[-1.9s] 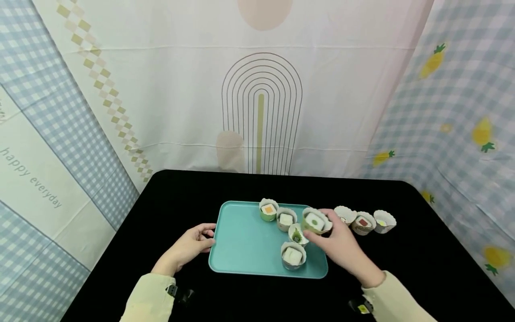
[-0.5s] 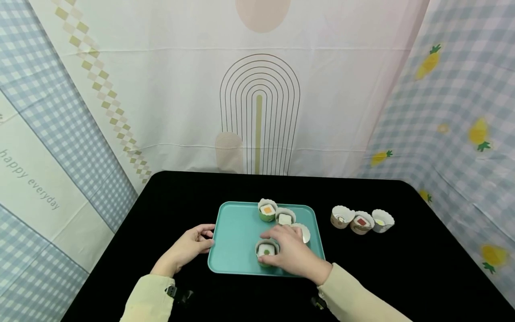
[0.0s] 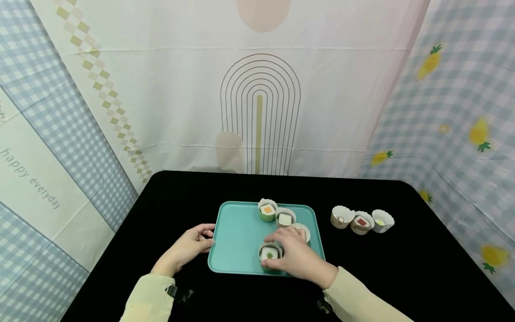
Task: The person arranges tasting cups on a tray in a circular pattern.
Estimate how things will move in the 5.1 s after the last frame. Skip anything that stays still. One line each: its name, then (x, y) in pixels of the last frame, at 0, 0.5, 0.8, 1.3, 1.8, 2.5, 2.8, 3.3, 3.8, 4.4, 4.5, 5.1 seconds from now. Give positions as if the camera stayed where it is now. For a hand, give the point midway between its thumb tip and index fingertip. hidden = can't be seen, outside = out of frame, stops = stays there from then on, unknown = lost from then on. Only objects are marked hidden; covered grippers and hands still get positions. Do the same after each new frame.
paper cup with yellow-dot sweet: (382, 221) (382, 221) (382, 221) (382, 221) (382, 221) (382, 221) (382, 220) (382, 221) (382, 222) (393, 218) (393, 212) (346, 203)
right hand: (264, 254) (264, 253) (273, 242) (311, 227) (350, 215) (394, 214) (384, 221) (373, 225) (373, 223) (389, 216) (384, 210) (343, 201)

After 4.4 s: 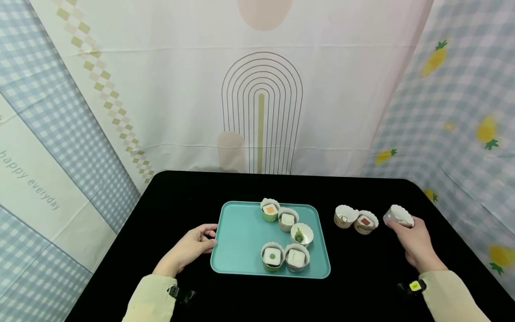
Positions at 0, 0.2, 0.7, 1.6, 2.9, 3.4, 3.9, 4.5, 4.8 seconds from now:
paper cup with yellow-dot sweet: (398, 217) (398, 212) (350, 203) (267, 226) (253, 238) (252, 243) (251, 247) stops
right hand: (394, 215) (389, 209) (347, 200) (267, 224) (252, 235) (248, 241) (248, 245) (263, 225) (296, 209)

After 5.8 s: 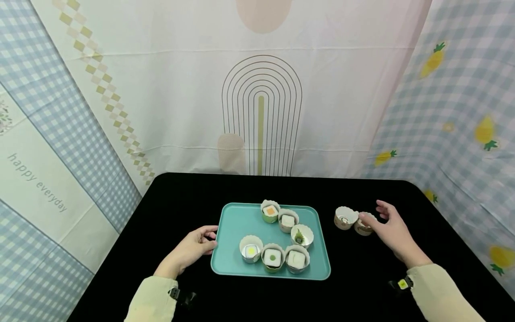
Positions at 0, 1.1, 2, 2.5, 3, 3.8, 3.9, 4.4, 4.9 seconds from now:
paper cup with red-square white cube: (365, 224) (366, 223) (367, 224) (367, 224) (370, 223) (379, 203) (373, 200) (327, 202) (274, 214)
right hand: (372, 207) (365, 225) (366, 225) (367, 225) (367, 224) (373, 201) (367, 199) (322, 200) (270, 215)

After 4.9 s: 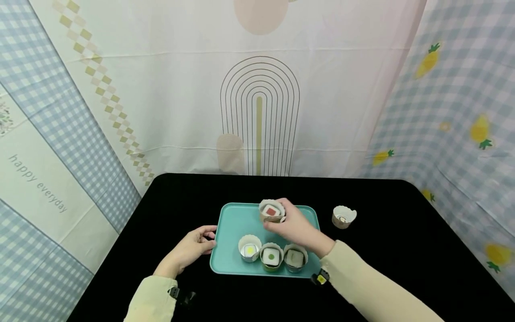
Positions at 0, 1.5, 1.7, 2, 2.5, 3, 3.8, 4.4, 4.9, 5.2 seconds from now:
paper cup with red-square white cube: (272, 213) (250, 221) (249, 222) (248, 223) (248, 227) stops
right hand: (268, 214) (250, 221) (251, 222) (250, 217) (250, 221) (250, 223) (304, 198) (354, 198) (343, 213) (344, 216)

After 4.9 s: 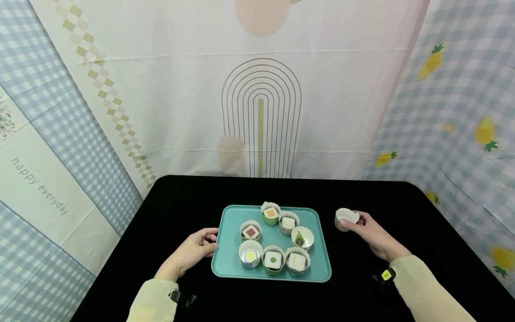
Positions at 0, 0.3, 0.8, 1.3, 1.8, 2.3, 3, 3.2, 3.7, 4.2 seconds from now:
tan paper cup with small white sweet: (346, 219) (347, 219) (346, 220) (347, 220) (351, 218) (349, 206) (300, 195) (289, 195) (265, 200) (251, 202)
right hand: (346, 216) (347, 219) (346, 220) (345, 220) (351, 217) (345, 203) (298, 193) (288, 195) (264, 199) (252, 202)

